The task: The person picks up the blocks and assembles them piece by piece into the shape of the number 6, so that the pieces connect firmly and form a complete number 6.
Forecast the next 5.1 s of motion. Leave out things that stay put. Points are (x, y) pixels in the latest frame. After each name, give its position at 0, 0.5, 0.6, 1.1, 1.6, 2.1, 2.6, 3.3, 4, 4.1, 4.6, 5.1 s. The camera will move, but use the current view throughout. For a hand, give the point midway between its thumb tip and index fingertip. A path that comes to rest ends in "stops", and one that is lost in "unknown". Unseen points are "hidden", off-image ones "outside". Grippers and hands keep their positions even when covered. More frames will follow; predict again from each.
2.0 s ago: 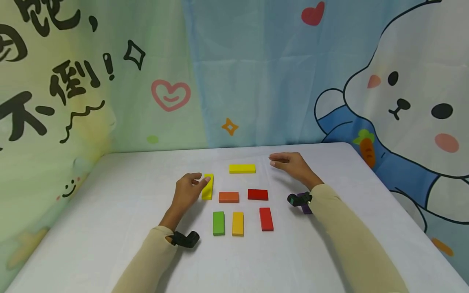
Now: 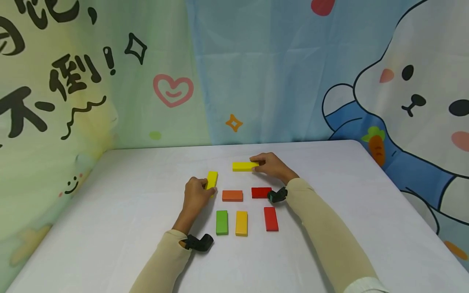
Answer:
long yellow block: (245, 167) (246, 167) (246, 167) (247, 166) (244, 163) (235, 165) (231, 168) (230, 168) (229, 167) (229, 167) (227, 165) (226, 164)
right hand: (257, 164) (256, 165) (256, 166) (257, 164) (254, 162) (245, 163) (241, 165) (244, 167) (243, 163) (243, 162) (241, 161) (239, 160)

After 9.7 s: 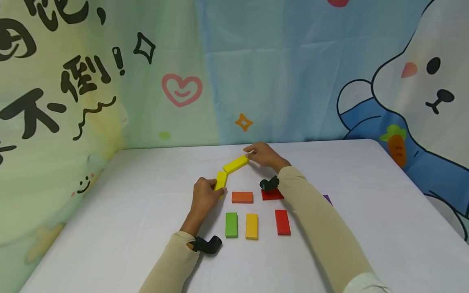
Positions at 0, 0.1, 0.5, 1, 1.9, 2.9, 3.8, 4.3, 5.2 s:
orange block: (243, 198) (243, 198) (243, 198) (243, 198) (242, 198) (239, 198) (233, 199) stops
right hand: (250, 152) (252, 149) (250, 155) (246, 184) (248, 196) (245, 196) (239, 198) stops

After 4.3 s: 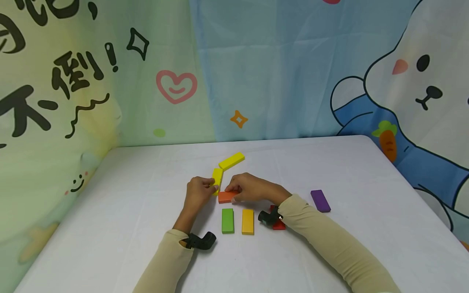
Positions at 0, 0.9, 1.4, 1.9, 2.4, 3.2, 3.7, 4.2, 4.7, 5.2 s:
right hand: (235, 195) (235, 194) (240, 187) (253, 181) (268, 180) (270, 187) (270, 189) (269, 189) (266, 189) (262, 190)

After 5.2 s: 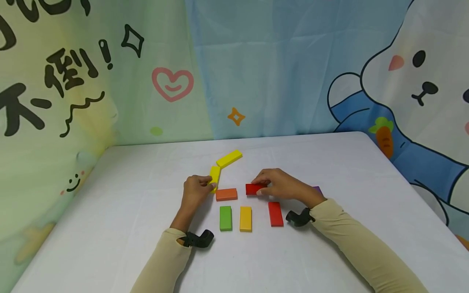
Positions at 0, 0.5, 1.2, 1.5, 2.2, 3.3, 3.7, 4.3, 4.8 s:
red block: (256, 189) (252, 192) (249, 193) stops
right hand: (259, 188) (255, 191) (252, 192) (251, 193) (250, 193) (263, 187) (269, 194) (270, 208) (273, 210)

